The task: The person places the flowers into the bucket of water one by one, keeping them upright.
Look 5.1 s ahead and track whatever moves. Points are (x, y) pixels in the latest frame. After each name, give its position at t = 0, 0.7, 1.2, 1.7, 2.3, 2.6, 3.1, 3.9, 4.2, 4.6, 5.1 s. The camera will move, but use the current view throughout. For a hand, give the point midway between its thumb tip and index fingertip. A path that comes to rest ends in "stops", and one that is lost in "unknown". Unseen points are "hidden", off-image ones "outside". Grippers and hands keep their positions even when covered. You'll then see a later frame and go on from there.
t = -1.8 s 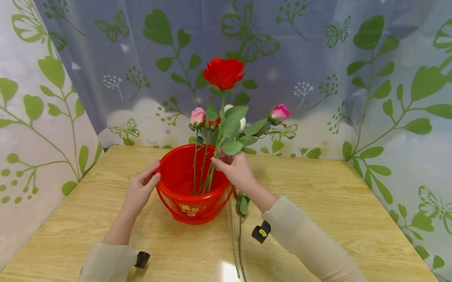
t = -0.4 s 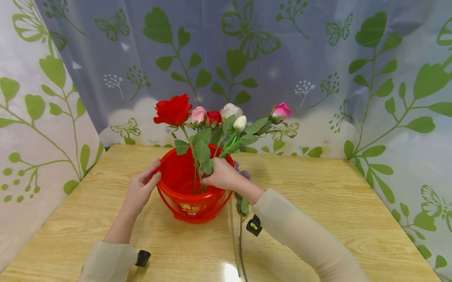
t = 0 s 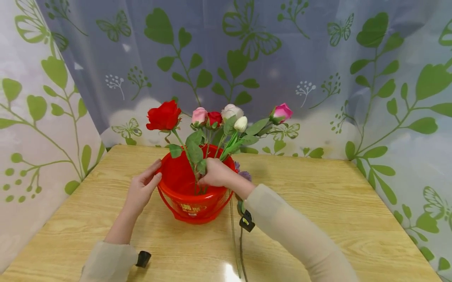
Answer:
large red rose: (182, 143) (170, 153) stops
peach rose: (241, 210) (241, 210) (241, 210) (241, 210) (241, 210) (241, 210) (241, 210) (241, 210) (241, 210) (241, 210) (242, 221)
right hand: (202, 180) (200, 175) (205, 175) (219, 178) (240, 186) (247, 190) (251, 200) (249, 214) (246, 217) (245, 218) (241, 220)

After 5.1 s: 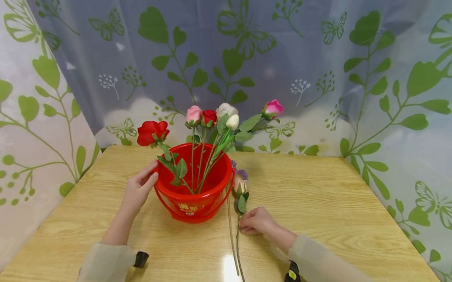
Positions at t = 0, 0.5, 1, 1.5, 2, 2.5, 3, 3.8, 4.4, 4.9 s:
peach rose: (239, 218) (239, 217) (241, 217) (248, 212) (252, 206) (256, 197) (261, 183) (263, 155) (273, 114) (252, 116)
right hand: (238, 218) (237, 220) (238, 219) (247, 212) (250, 207) (253, 202) (257, 194) (258, 167) (258, 138) (242, 133)

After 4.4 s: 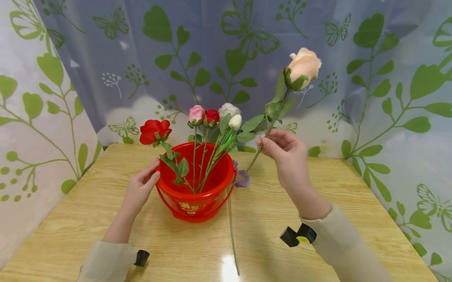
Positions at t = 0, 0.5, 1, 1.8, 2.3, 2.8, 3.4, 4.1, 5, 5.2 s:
peach rose: (277, 114) (255, 116) (223, 137) (203, 148) (197, 144) stops
right hand: (261, 138) (245, 133) (222, 153) (206, 166) (203, 168) (211, 176) (228, 186) (236, 198) (233, 206) (231, 207)

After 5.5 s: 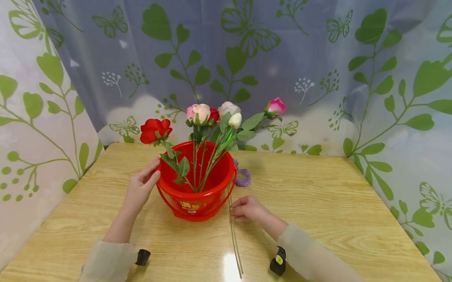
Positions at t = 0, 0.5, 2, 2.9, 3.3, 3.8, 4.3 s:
purple iris: (242, 176) (247, 163) (319, 116) (269, 91) (232, 104) (227, 109) hidden
right hand: (231, 207) (242, 201) (267, 161) (229, 145) (218, 158) (215, 160) unknown

